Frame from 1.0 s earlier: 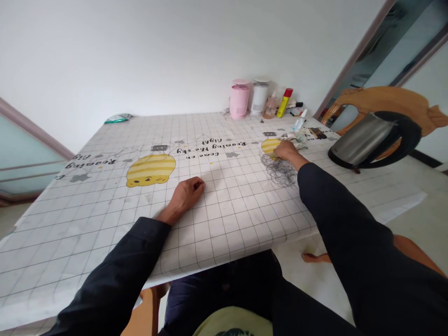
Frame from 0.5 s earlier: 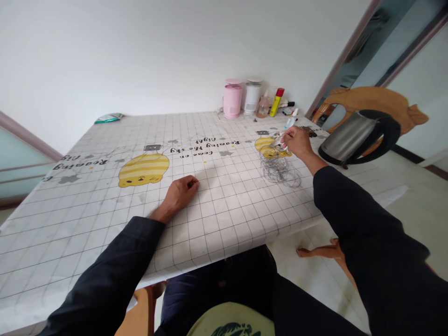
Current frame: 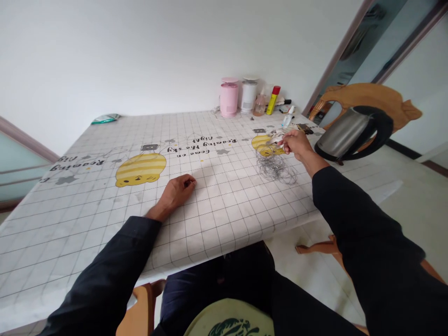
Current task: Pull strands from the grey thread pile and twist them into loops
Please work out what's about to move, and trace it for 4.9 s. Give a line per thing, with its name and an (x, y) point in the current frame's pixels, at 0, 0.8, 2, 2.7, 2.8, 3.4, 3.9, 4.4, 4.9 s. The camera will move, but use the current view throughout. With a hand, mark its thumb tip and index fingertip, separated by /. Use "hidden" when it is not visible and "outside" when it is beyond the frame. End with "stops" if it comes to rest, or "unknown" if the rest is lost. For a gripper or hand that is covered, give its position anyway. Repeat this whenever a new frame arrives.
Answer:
thin grey thread strand: (285, 145) (296, 144) (295, 147) (284, 149) (284, 149) (286, 145) (286, 149) (214, 178) (198, 171)
left hand: (195, 183)/(195, 186) (195, 184)/(195, 185) (195, 184)/(195, 185) (195, 185)/(195, 185) (195, 185)/(195, 185) (195, 185)/(195, 185) (194, 185)/(195, 185) (198, 175)/(198, 183) (188, 169)/(189, 175)

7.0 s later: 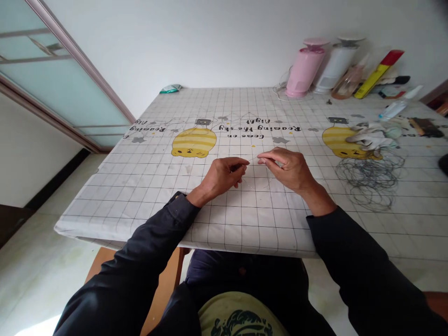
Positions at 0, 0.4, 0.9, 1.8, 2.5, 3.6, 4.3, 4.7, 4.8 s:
thin grey thread strand: (253, 161) (249, 158) (252, 159) (245, 161) (241, 159) (251, 152) stops
left hand: (246, 169)/(250, 166) (242, 161)/(247, 160) (244, 166)/(250, 163) (242, 163)/(246, 164) (241, 158)/(245, 161) (232, 151)/(235, 152) (244, 151)/(240, 169) (243, 150)/(241, 171) (246, 153)/(242, 172)
right hand: (262, 159)/(256, 162) (258, 164)/(256, 148) (257, 155)/(252, 156) (252, 166)/(243, 165) (248, 169)/(237, 166) (267, 144)/(264, 152) (263, 151)/(259, 157) (259, 151)/(259, 155) (257, 150)/(255, 156)

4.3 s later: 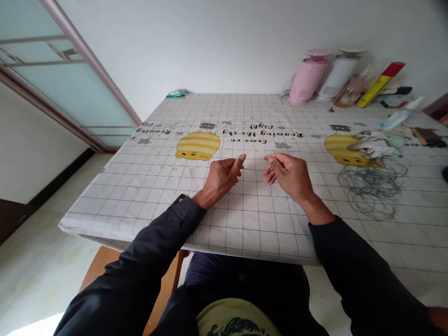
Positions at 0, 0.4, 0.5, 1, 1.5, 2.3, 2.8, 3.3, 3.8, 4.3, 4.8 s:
thin grey thread strand: (255, 158) (253, 158) (253, 160) (257, 162) (253, 164) (255, 166) (254, 166) (254, 166) (257, 168) (255, 160) (260, 162)
left hand: (247, 156)/(243, 173) (247, 154)/(244, 175) (249, 157)/(245, 176) (248, 156)/(248, 146) (251, 159)/(249, 154) (245, 170)/(253, 170) (243, 166)/(249, 168) (249, 170)/(254, 165) (251, 173)/(256, 175) (246, 156)/(246, 155) (253, 159)/(253, 167)
right hand: (267, 156)/(263, 162) (263, 156)/(262, 160) (261, 155)/(259, 160) (260, 163)/(260, 172) (253, 165)/(258, 176) (260, 165)/(260, 174) (257, 164)/(261, 173) (255, 166)/(256, 174) (255, 167)/(255, 175) (265, 158)/(266, 164) (266, 155)/(267, 161)

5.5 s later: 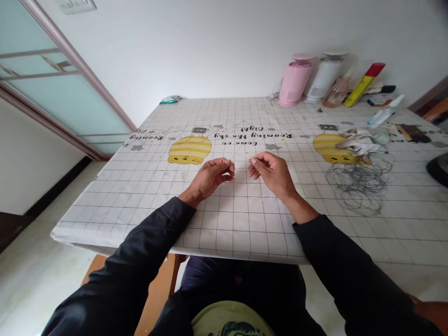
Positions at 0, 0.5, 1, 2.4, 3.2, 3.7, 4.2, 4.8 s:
left hand: (233, 162)/(231, 172) (233, 161)/(233, 172) (234, 163)/(232, 171) (236, 152)/(237, 164) (239, 175)/(237, 172) (242, 177)/(239, 173) (246, 161)/(243, 170) (246, 166)/(244, 162)

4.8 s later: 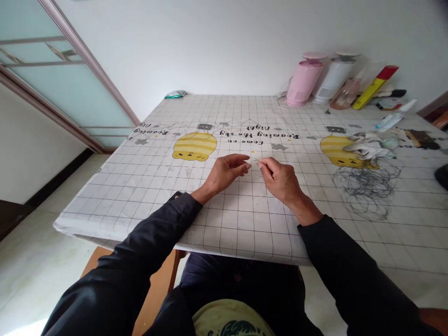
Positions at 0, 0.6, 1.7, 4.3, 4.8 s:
thin grey thread strand: (254, 162) (251, 165) (253, 160) (413, 167) (419, 174)
left hand: (253, 165)/(251, 161) (248, 160)/(247, 165) (242, 160)/(239, 168) (246, 172)/(243, 176) (246, 174)/(243, 176)
right hand: (260, 165)/(259, 169) (252, 169)/(251, 176) (265, 161)/(264, 165) (437, 152)/(437, 153) outside

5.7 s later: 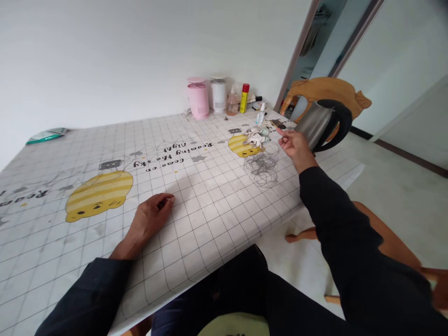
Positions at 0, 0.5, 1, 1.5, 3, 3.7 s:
thin grey thread strand: (276, 141) (266, 139) hidden hidden hidden hidden
thin grey thread strand: hidden hidden hidden (247, 183) hidden (279, 188)
left hand: (173, 200)/(174, 200) (174, 200)/(174, 200) (173, 200)/(174, 202) (175, 202)/(176, 202) (177, 202)/(178, 198) (263, 195)/(268, 179)
right hand: (281, 134)/(288, 133) (266, 130)/(274, 129) (229, 130)/(232, 130) (247, 186)/(256, 184) unknown

